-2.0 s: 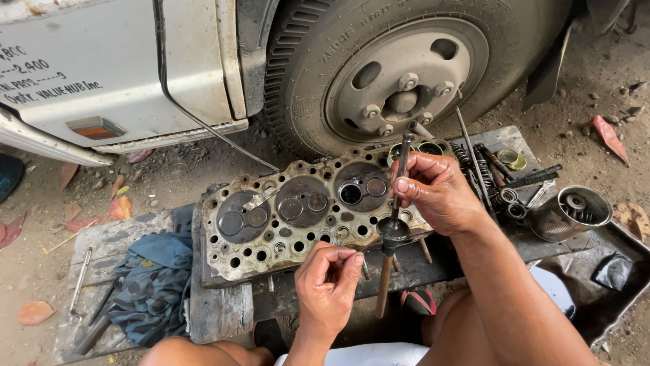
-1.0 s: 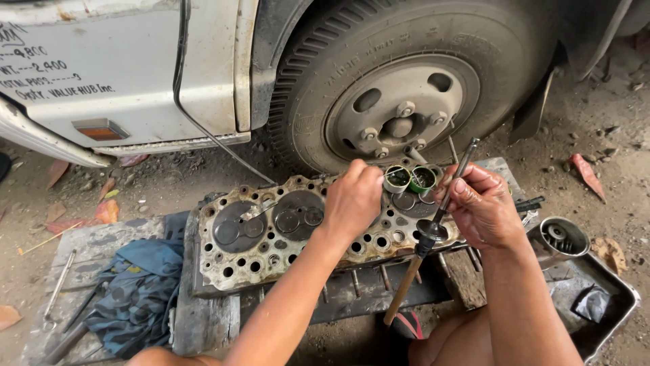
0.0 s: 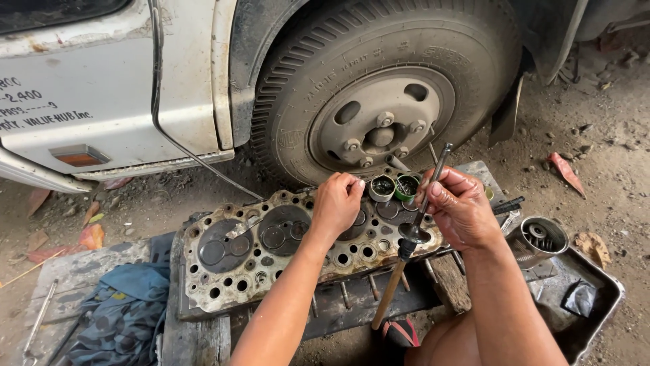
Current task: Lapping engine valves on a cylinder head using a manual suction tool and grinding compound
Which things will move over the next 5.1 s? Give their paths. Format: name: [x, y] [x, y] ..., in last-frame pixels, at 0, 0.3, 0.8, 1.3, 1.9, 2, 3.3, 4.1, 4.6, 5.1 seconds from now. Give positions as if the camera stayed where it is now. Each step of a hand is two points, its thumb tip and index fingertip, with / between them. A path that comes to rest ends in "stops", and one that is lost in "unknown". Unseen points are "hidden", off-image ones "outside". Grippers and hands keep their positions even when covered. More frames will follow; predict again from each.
wooden-handled suction lapping tool: [393, 283] [392, 282] [384, 279] [382, 280] [380, 280] [379, 279] [380, 278] [381, 276] [384, 268] [385, 272]
steel engine valve: [430, 189] [431, 189] [423, 191] stops
thin applicator stick: [370, 184] [372, 184] [372, 238] [376, 244] [372, 241] [372, 242] [374, 248] [374, 248] [384, 255] [382, 251]
left hand: [361, 184]/[360, 188] [362, 184]/[366, 193] [362, 241]/[360, 250] [366, 251]/[364, 254] [362, 252]/[360, 251] [364, 254]/[361, 253] [368, 262]/[363, 260] [368, 262]/[362, 260] [377, 268]/[371, 264] [373, 265]/[369, 261]
right hand: [432, 185]/[428, 184] [433, 184]/[428, 184] [427, 191]/[421, 180] [422, 192]/[415, 186] [421, 192]/[413, 184] [421, 192]/[413, 185] stops

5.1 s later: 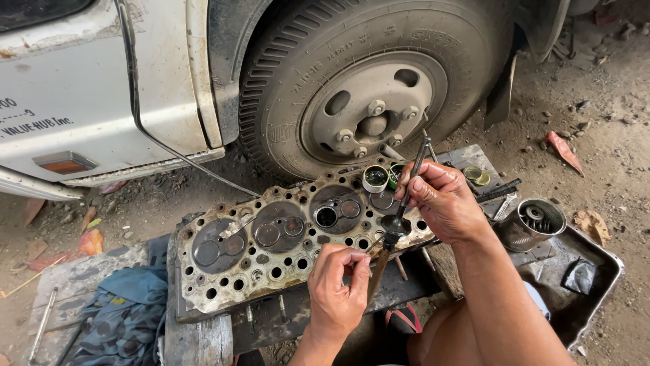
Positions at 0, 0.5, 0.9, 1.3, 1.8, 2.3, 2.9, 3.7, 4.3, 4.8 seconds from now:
wooden-handled suction lapping tool: [380, 266] [384, 268] [374, 276] [324, 295] [249, 180] [291, 174] [298, 147] [288, 158] [314, 153] [334, 156]
steel engine valve: [411, 183] [415, 176] [413, 172] [359, 187] [312, 199] [322, 207] [322, 201] [314, 204] hidden hidden
thin applicator stick: [374, 246] [369, 176] [373, 180] hidden hidden hidden hidden hidden hidden hidden
left hand: [366, 260]/[362, 256] [362, 173]/[361, 171] [334, 183]/[342, 172] [337, 316]/[315, 289] [284, 180]/[288, 178] [313, 179]/[309, 177] [317, 163]/[311, 166] [307, 174]/[308, 169] [340, 161]/[315, 171] [342, 162]/[328, 177]
right hand: [412, 183]/[406, 181] [417, 173]/[411, 175] [425, 162]/[417, 164] [372, 170]/[367, 171] [355, 189]/[356, 191] [364, 181]/[366, 182] [360, 188]/[358, 182] [354, 189]/[355, 183] stops

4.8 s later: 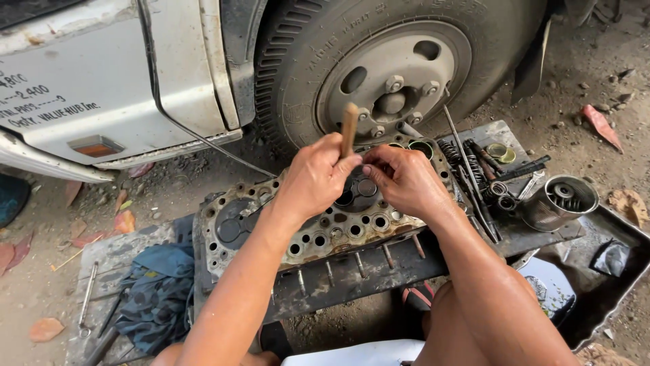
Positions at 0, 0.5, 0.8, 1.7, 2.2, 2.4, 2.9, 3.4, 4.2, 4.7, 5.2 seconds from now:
wooden-handled suction lapping tool: [347, 144] [337, 153] [347, 185] [343, 189] [343, 164] stops
blue camouflage rag: [157, 295] [157, 295] [157, 295] [157, 295] [157, 295] [157, 295] [157, 295] [124, 254] [90, 293] [146, 268] [172, 263]
left hand: [356, 151]/[342, 167] [345, 163]/[340, 167] [379, 99]/[368, 37] [401, 118]/[391, 130] [283, 126]/[284, 70] [287, 131]/[277, 72] [193, 201]/[159, 175] [106, 264]/[96, 262] [127, 257]/[90, 251] [136, 253]/[112, 255] [155, 240]/[138, 242]
right hand: [368, 173]/[367, 168] [353, 177]/[351, 160] [348, 181]/[353, 171] [347, 185]/[352, 175] [355, 173]/[338, 148] [367, 111]/[336, 88] [386, 165]/[398, 94] [118, 220]/[129, 206] [113, 267]/[78, 254] [138, 255]/[110, 226] [154, 331]/[101, 260]

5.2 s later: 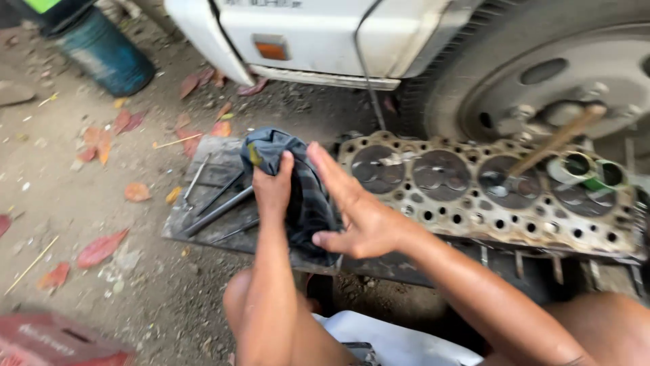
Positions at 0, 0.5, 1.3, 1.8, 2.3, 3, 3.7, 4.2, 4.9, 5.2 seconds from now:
wooden-handled suction lapping tool: [548, 147] [548, 147] [547, 137] [537, 136] [531, 131] [520, 124] [545, 145] [578, 187] hidden hidden
blue camouflage rag: [289, 188] [299, 210] stops
left hand: [288, 160]/[267, 156] [376, 160]/[373, 150] [574, 85]/[573, 47] [563, 92]/[569, 57] [537, 77]/[538, 45] [530, 64]/[515, 40] [575, 87]/[566, 40] [612, 154]/[591, 91] [611, 130]/[590, 73] [606, 115]/[583, 62]
right hand: [318, 239]/[313, 152] outside [621, 92]/[574, 60] [615, 88]/[564, 58] [628, 90]/[566, 62] [615, 91]/[558, 63] [631, 103]/[561, 72] [644, 111]/[576, 70] outside/[579, 63] [649, 98]/[578, 65]

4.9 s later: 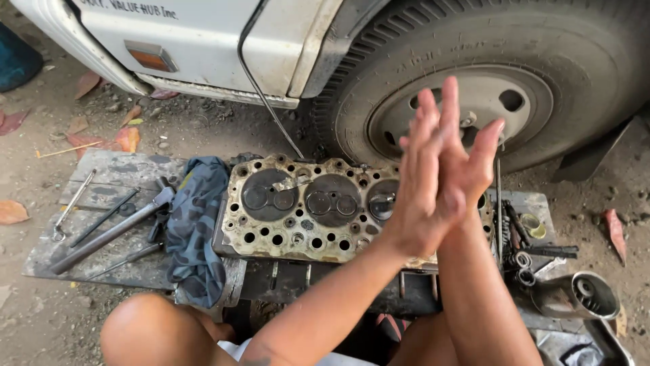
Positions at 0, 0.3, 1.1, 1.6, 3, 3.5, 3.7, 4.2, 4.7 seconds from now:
wooden-handled suction lapping tool: hidden hidden hidden hidden hidden [441, 178] [438, 177] [430, 175] [459, 216]
left hand: [444, 167]/[439, 103] [446, 150]/[435, 90] [461, 167]/[458, 108] [500, 211]/[490, 136] [501, 215]/[498, 136] [459, 121]/[445, 67] [503, 205]/[501, 132] [446, 113]/[434, 66] [486, 189]/[484, 113]
right hand: [494, 133]/[442, 88] [491, 130]/[442, 90] [495, 134]/[457, 92] [512, 133]/[473, 89] [499, 134]/[461, 92] [493, 135]/[449, 98] [501, 129]/[465, 89] [483, 136]/[439, 100] [497, 131]/[457, 91]

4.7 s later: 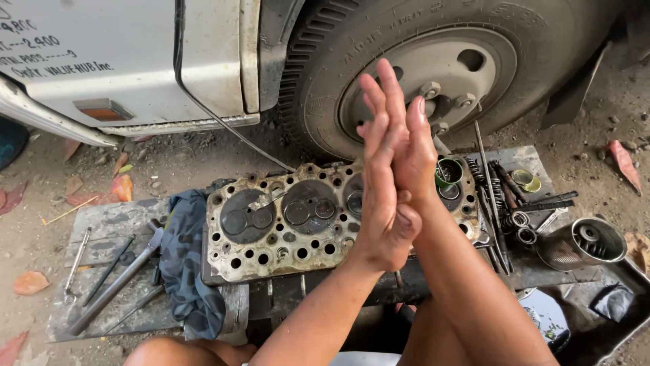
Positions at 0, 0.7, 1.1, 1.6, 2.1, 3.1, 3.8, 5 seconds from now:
wooden-handled suction lapping tool: [403, 197] [413, 191] [417, 193] [375, 174] [376, 175] [379, 177] hidden [376, 165]
left hand: [394, 173]/[383, 92] [407, 157]/[378, 88] [418, 194]/[410, 110] [375, 125]/[365, 62] [394, 159]/[385, 85] [281, 101]/[332, 49] [415, 140]/[400, 51] [367, 118]/[362, 54]
right hand: [414, 104]/[376, 68] [426, 100]/[385, 66] [430, 98]/[390, 62] [406, 111]/[360, 78] [413, 107]/[371, 76] [445, 94]/[401, 54] [421, 95]/[395, 61] [418, 115]/[378, 80]

